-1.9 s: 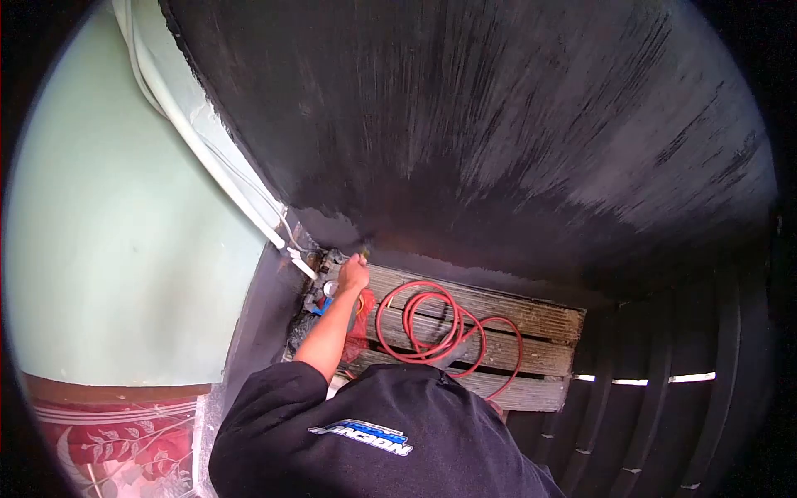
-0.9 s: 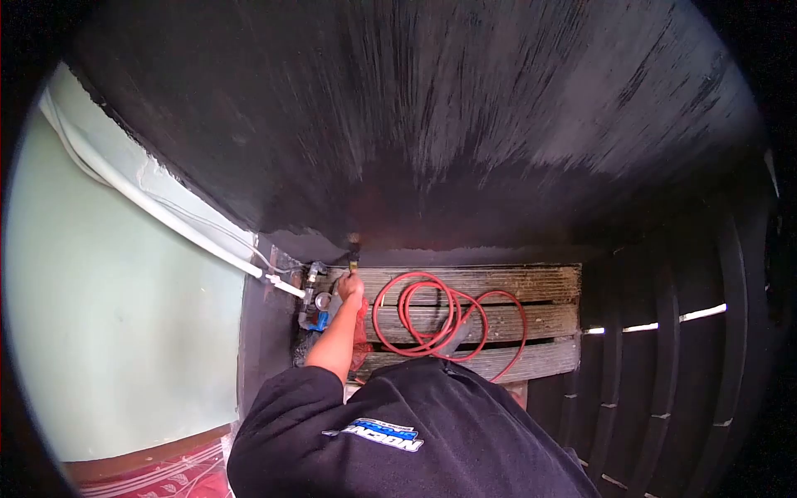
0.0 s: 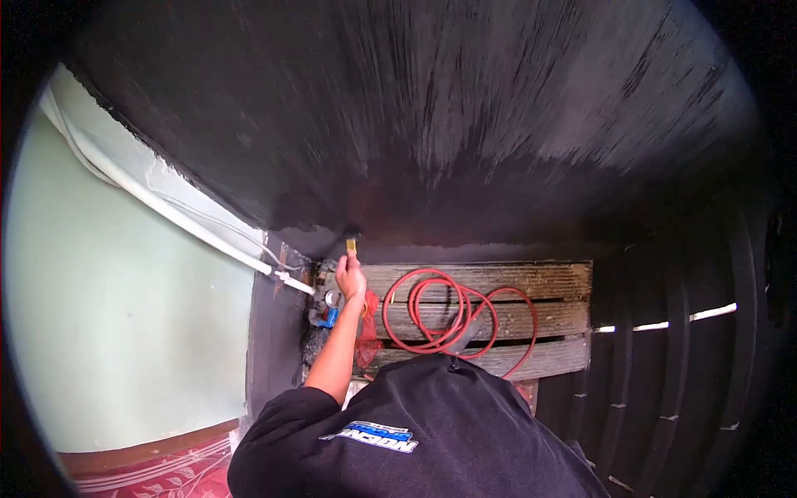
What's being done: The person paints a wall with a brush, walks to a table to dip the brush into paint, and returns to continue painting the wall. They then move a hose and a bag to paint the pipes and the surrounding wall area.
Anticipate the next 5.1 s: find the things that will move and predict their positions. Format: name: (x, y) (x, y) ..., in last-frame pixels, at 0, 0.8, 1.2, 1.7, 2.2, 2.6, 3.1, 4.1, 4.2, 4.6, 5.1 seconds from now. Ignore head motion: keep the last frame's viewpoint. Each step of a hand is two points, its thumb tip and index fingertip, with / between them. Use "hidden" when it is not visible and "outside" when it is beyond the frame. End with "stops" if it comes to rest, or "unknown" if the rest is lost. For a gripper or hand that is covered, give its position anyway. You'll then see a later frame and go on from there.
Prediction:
small paintbrush with red handle: (351, 248) (328, 245) (335, 262) (320, 246) (342, 258) (329, 253) (351, 265) (304, 241) (321, 248) (299, 238) (316, 249)
left hand: (350, 252)/(357, 263) (329, 251)/(337, 257) (336, 264)/(334, 267) (325, 256)/(324, 256) (344, 264)/(343, 268) (334, 259)/(334, 262) (351, 266)/(349, 271) (309, 251)/(309, 253) (322, 256)/(321, 260) (304, 249)/(306, 252) (319, 256)/(320, 262)

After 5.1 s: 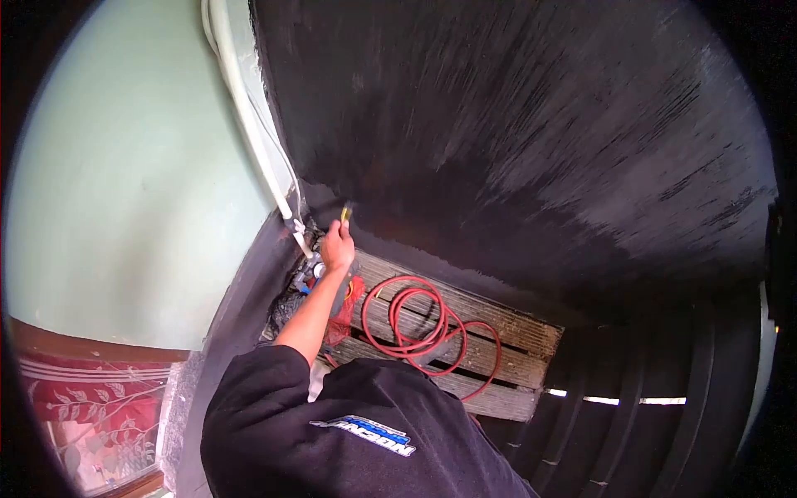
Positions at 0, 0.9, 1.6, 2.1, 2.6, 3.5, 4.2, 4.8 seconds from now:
small paintbrush with red handle: (345, 215) (349, 227) (342, 219) (338, 229) (354, 344) (354, 415) outside outside
left hand: (346, 222)/(342, 229) (343, 228)/(338, 236) (341, 221)/(335, 227) (337, 235)/(336, 244) (355, 345)/(353, 354) (352, 415)/(346, 421) outside outside
right hand: (462, 404)/(459, 405) (461, 402)/(458, 403) (460, 404)/(457, 405) (454, 416)/(451, 417) (411, 477)/(408, 476) outside outside outside

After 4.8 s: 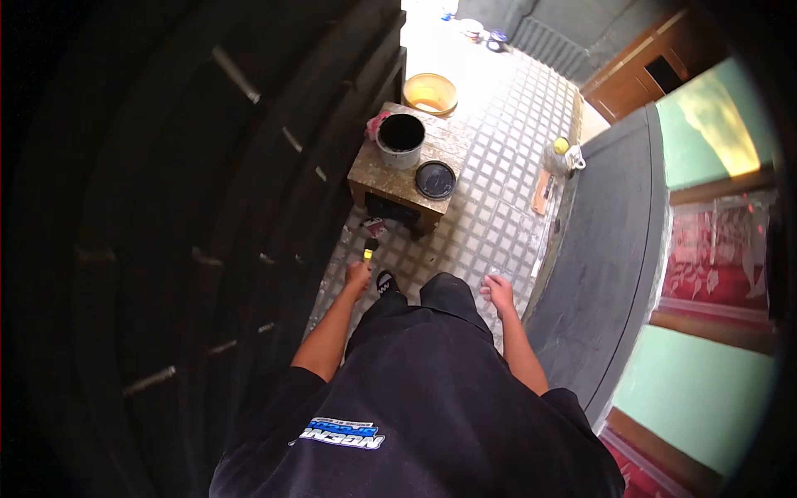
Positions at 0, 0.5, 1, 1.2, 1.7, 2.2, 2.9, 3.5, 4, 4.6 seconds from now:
small paintbrush with red handle: (367, 255) (448, 184) (471, 157) (463, 147) (415, 111) (399, 138) (398, 136) (428, 128) (446, 175) (448, 173)
left hand: (368, 262)/(371, 268) (443, 194)/(451, 198) (441, 197)/(443, 203) (407, 216)/(409, 221) (399, 216)/(399, 223) (404, 240)/(395, 239) (406, 247)/(397, 244) (410, 248)/(401, 246) (413, 251)/(405, 248) (416, 248)/(408, 245)
right hand: (486, 277)/(484, 278) (460, 193)/(452, 201) (474, 159)/(471, 167) (469, 153)/(469, 155) (421, 111)/(420, 109) (401, 140)/(398, 139) (399, 138)/(398, 135) (443, 123)/(439, 126) (459, 172)/(456, 174) (450, 182)/(447, 177)

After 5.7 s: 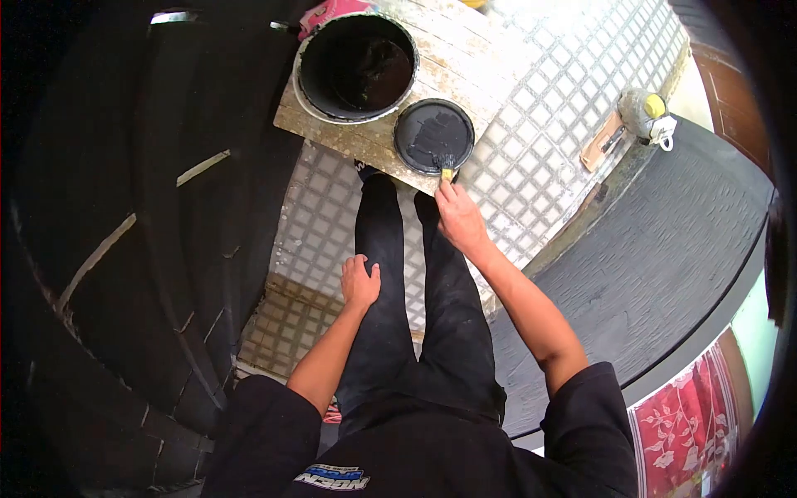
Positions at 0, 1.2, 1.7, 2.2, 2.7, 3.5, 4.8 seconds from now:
small paintbrush with red handle: (447, 177) (304, 329) (260, 426) (312, 445) (359, 461) (384, 465) (384, 474)
left hand: (376, 266)/(365, 259) (330, 375)/(335, 370) (374, 421)/(380, 417) (461, 396)/(468, 393) (427, 443)/(428, 436) (443, 441)/(445, 436) (446, 437)/(446, 432)
right hand: (448, 205)/(443, 193) (335, 339)/(321, 324) (249, 433)/(255, 426) (299, 447)/(306, 444) (349, 463)/(354, 460) (378, 466)/(380, 464) (384, 474)/(384, 473)

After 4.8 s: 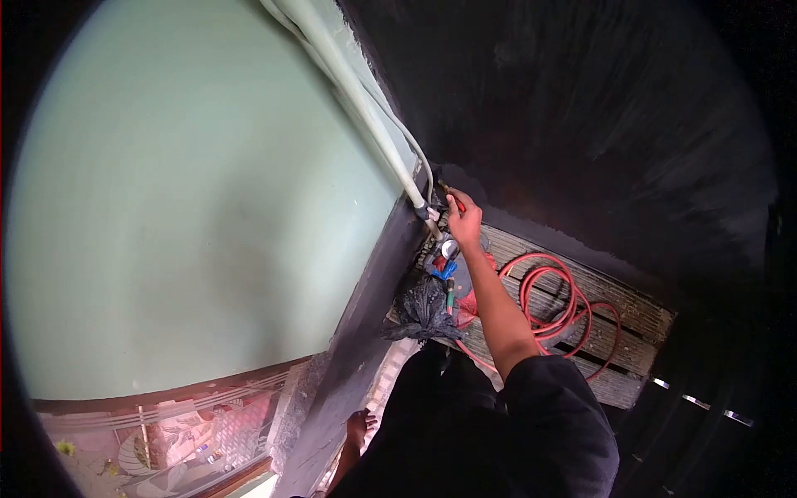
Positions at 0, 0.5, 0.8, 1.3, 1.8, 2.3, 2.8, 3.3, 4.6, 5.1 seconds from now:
small paintbrush with red handle: (450, 192) (446, 193) (446, 196) (445, 191) (448, 185) (449, 187) (440, 176) (440, 177) (447, 189) (455, 185)
right hand: (450, 195)/(452, 189) (445, 196)/(446, 193) (446, 198)/(447, 194) (445, 193)/(446, 188) (448, 187)/(449, 184) (450, 194)/(453, 187) (444, 195)/(442, 184) (445, 190)/(443, 181) (448, 202)/(449, 194) (456, 212)/(455, 197)

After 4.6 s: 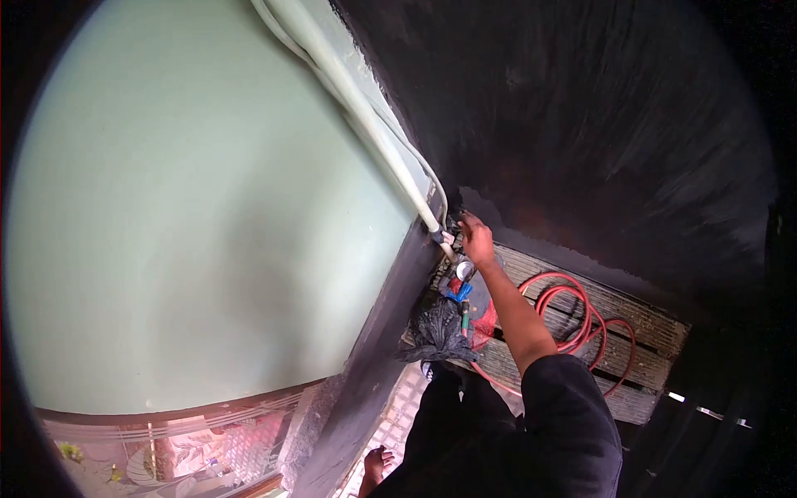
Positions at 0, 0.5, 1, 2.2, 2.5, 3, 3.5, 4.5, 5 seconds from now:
small paintbrush with red handle: (461, 212) (468, 208) (485, 195) (498, 235) (492, 207) (501, 231) (497, 234) (475, 218) (468, 225)
right hand: (463, 225)/(463, 217) (471, 235)/(469, 220) (485, 231)/(482, 213) (499, 251)/(496, 244) (498, 240)/(490, 227) (503, 249)/(499, 242) (494, 250)/(491, 243) (475, 233)/(471, 224) (466, 250)/(464, 240)

